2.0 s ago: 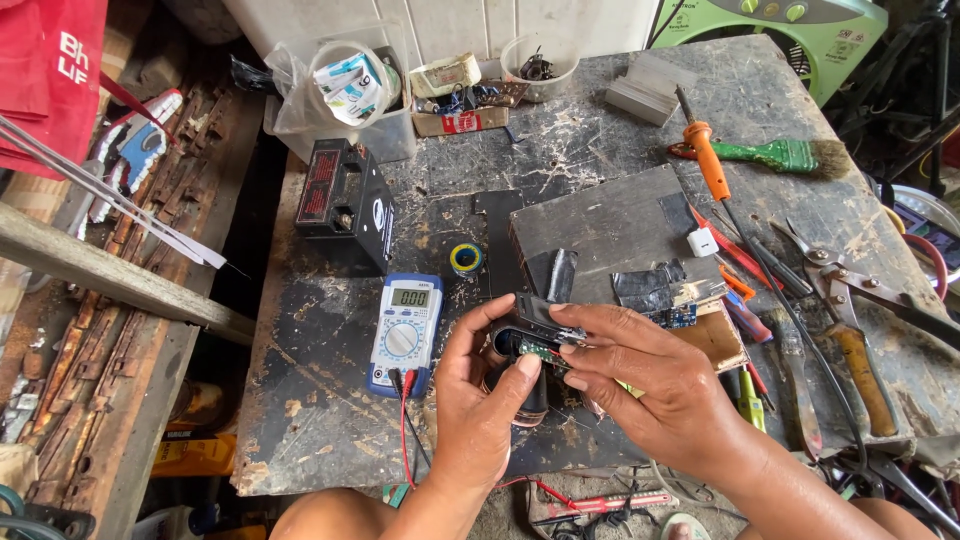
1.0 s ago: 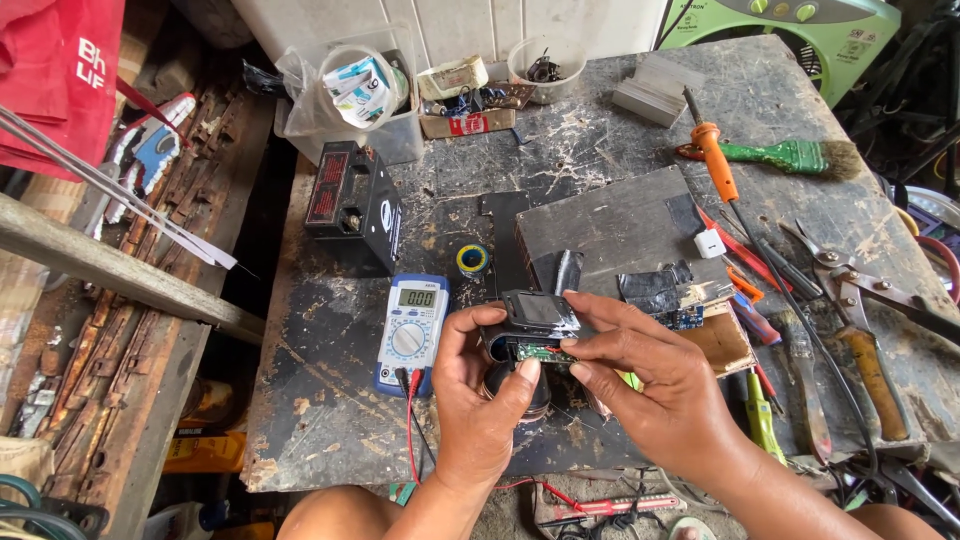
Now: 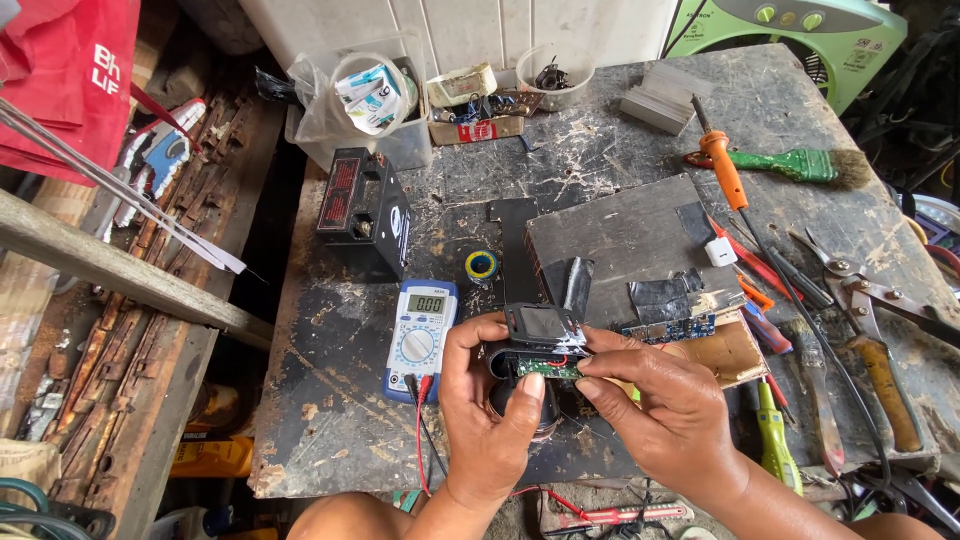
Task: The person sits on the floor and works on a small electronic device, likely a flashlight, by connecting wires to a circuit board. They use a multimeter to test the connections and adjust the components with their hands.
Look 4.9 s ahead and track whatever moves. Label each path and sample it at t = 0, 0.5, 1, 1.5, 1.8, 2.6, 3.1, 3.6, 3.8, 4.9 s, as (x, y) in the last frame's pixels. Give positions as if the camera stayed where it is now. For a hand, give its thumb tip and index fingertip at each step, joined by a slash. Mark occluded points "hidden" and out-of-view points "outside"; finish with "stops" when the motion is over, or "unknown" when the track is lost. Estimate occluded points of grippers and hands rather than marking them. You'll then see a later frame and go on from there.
left hand: (533, 376)/(506, 334) (536, 381)/(519, 348) (535, 384)/(512, 353) (544, 385)/(514, 364) (551, 388)/(516, 362) (546, 370)/(519, 340) (496, 361)/(521, 339) (498, 361)/(522, 339) (496, 358)/(525, 335) (556, 373)/(525, 321)
right hand: (584, 383)/(581, 368) (587, 386)/(585, 357) (582, 386)/(573, 373) (582, 391)/(571, 376) (589, 385)/(572, 371) (570, 381)/(576, 352) (565, 377)/(571, 355) (565, 371)/(571, 349) (563, 370)/(569, 348) (574, 355)/(583, 335)

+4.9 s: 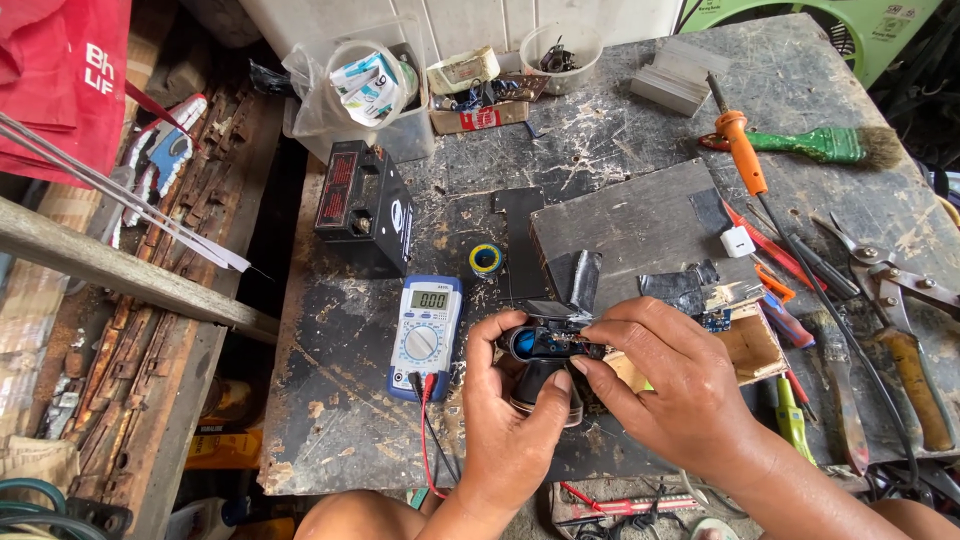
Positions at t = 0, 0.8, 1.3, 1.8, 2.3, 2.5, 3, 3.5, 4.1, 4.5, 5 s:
left hand: (560, 375)/(527, 321) (555, 373)/(524, 329) (572, 379)/(520, 338) (579, 394)/(518, 346) (580, 393)/(521, 352) (575, 391)/(521, 348) (553, 376)/(519, 344) (516, 367)/(526, 343) (535, 369)/(545, 348) (530, 366)/(529, 346) (507, 364)/(509, 342)
right hand: (578, 358)/(587, 336) (582, 361)/(574, 339) (598, 367)/(587, 348) (594, 369)/(590, 342) (599, 369)/(589, 351) (595, 368)/(587, 349) (591, 374)/(579, 347) (585, 370)/(580, 342) (572, 375)/(560, 363) (576, 390)/(579, 363) (596, 377)/(585, 357)

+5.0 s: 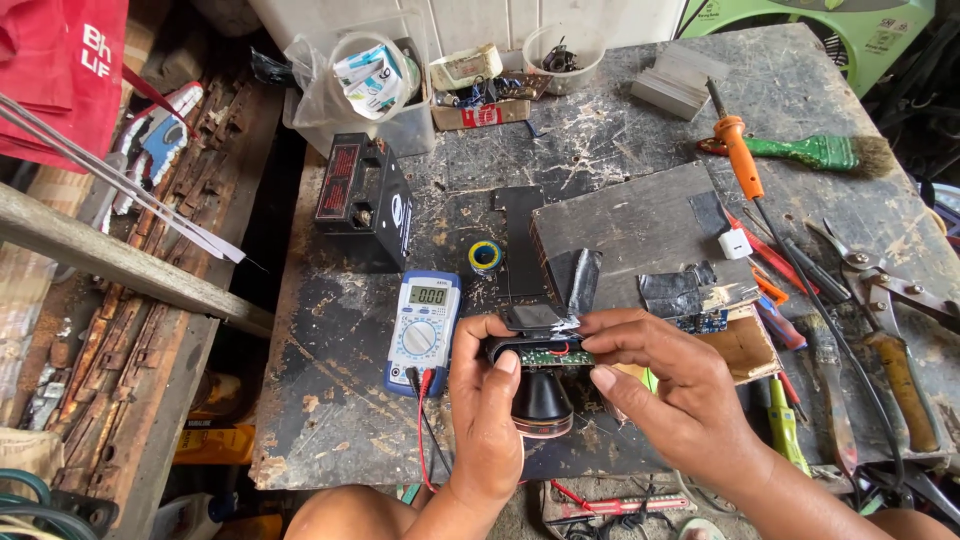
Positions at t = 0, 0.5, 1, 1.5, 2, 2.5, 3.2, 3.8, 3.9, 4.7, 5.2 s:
black flashlight with wired circuit board and blue battery: (540, 364) (547, 365) (546, 365) (545, 363) (542, 364) (544, 368) (546, 364) (543, 362) (547, 365) (557, 374) (559, 372)
left hand: (509, 359)/(511, 337) (521, 357)/(518, 344) (542, 359)/(521, 341) (543, 351)/(521, 339) (542, 354)/(518, 342) (546, 359)/(520, 345) (542, 351)/(521, 336) (531, 347)/(512, 334) (538, 351)/(520, 335) (557, 363)/(532, 347) (562, 371)/(535, 355)
right hand: (597, 373)/(587, 354) (594, 366)/(595, 358) (596, 362)/(593, 351) (599, 355)/(588, 345) (598, 360)/(585, 351) (599, 357)/(591, 352) (598, 364)/(591, 353) (590, 372)/(577, 328) (592, 374)/(577, 338) (594, 375)/(590, 367) (604, 378)/(596, 368)

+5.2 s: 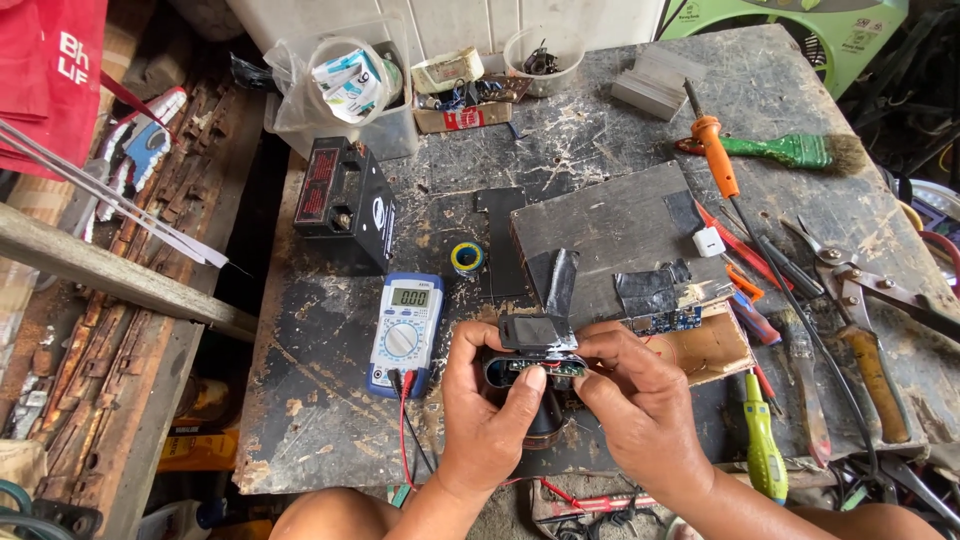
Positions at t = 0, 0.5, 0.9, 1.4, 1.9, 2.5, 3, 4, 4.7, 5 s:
black flashlight with wired circuit board and blue battery: (534, 370) (529, 366) (529, 364) (525, 368) (520, 422) (527, 406) (485, 435) (497, 429) (494, 410) (493, 404)
left hand: (536, 369)/(510, 354) (528, 360)/(500, 345) (525, 361)/(502, 347) (481, 345)/(505, 339) (445, 299)/(522, 320) (484, 395)/(494, 346) (468, 402)/(476, 355) (476, 391)/(495, 352) (455, 385)/(467, 356) (487, 416)/(486, 392)
right hand: (580, 376)/(572, 365) (576, 362)/(557, 340) (563, 377)/(558, 342) (557, 382)/(548, 352) (558, 446)/(526, 365) (536, 446)/(566, 380) (512, 462)/(508, 446) (536, 439)/(524, 431) (535, 407)/(527, 400) (539, 396)/(528, 391)

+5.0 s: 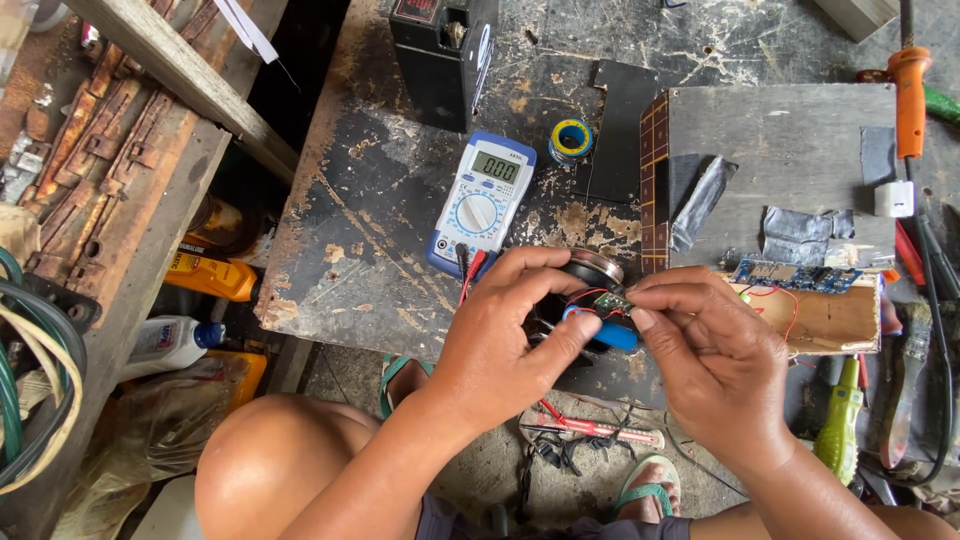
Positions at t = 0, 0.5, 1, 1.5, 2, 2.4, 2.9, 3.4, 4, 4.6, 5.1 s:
black flashlight with wired circuit board and blue battery: (588, 306) (584, 305) (576, 308) (577, 309) (575, 307) (576, 306) (579, 306) (581, 308) (571, 316) stops
left hand: (590, 317)/(583, 290) (584, 326)/(585, 300) (585, 327)/(571, 307) (585, 310)/(576, 314) (579, 306)/(572, 307) (579, 308)/(580, 311) (593, 323)/(583, 324) (588, 322)/(588, 322) (565, 387)/(559, 292) (549, 374)/(545, 315) (553, 379)/(549, 313)
right hand: (642, 311)/(634, 303) (639, 307)/(637, 291) (626, 309)/(618, 302) (628, 308)/(619, 302) (629, 320)/(617, 303) (612, 321)/(621, 303) (613, 327)/(626, 314) (610, 329)/(632, 322) (610, 329)/(630, 322) (611, 325)/(628, 317) (585, 338)/(600, 327)

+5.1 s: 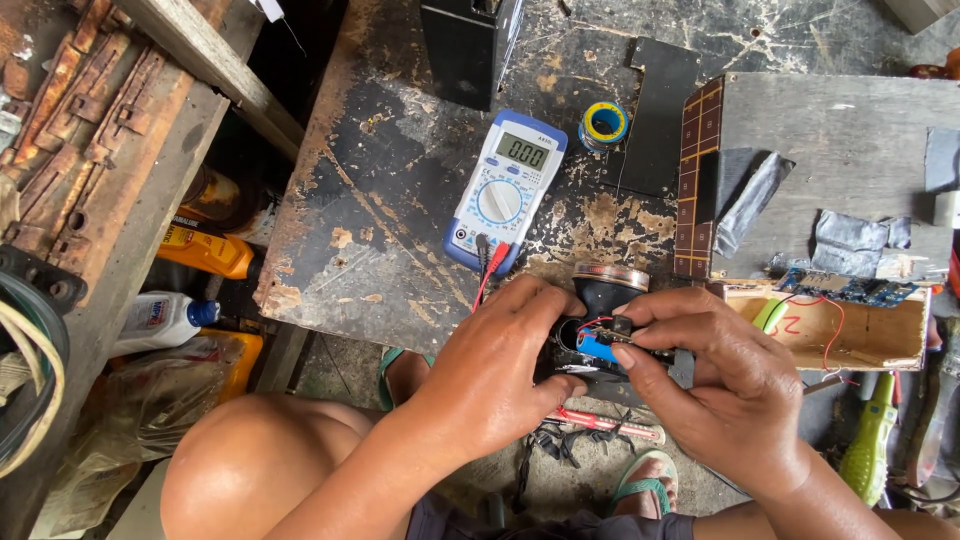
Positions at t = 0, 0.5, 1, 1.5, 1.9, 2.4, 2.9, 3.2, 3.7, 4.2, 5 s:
left hand: (577, 387)/(576, 315) (591, 336)/(612, 320) (595, 319)/(587, 334) (580, 318)/(582, 332) (587, 317)/(589, 332) (590, 319)/(593, 330) (566, 350)/(581, 337) (564, 351)/(581, 341) (565, 352)/(582, 339) (589, 366)/(591, 343) (584, 369)/(597, 335)
right hand: (621, 347)/(640, 337) (657, 347)/(676, 332) (640, 359)/(661, 350) (612, 365)/(623, 354) (630, 374)/(620, 357) (625, 367)/(628, 353) (630, 365)/(631, 355) (633, 366)/(624, 358) (629, 366)/(616, 360) (618, 371)/(621, 357) (622, 364)/(625, 351)

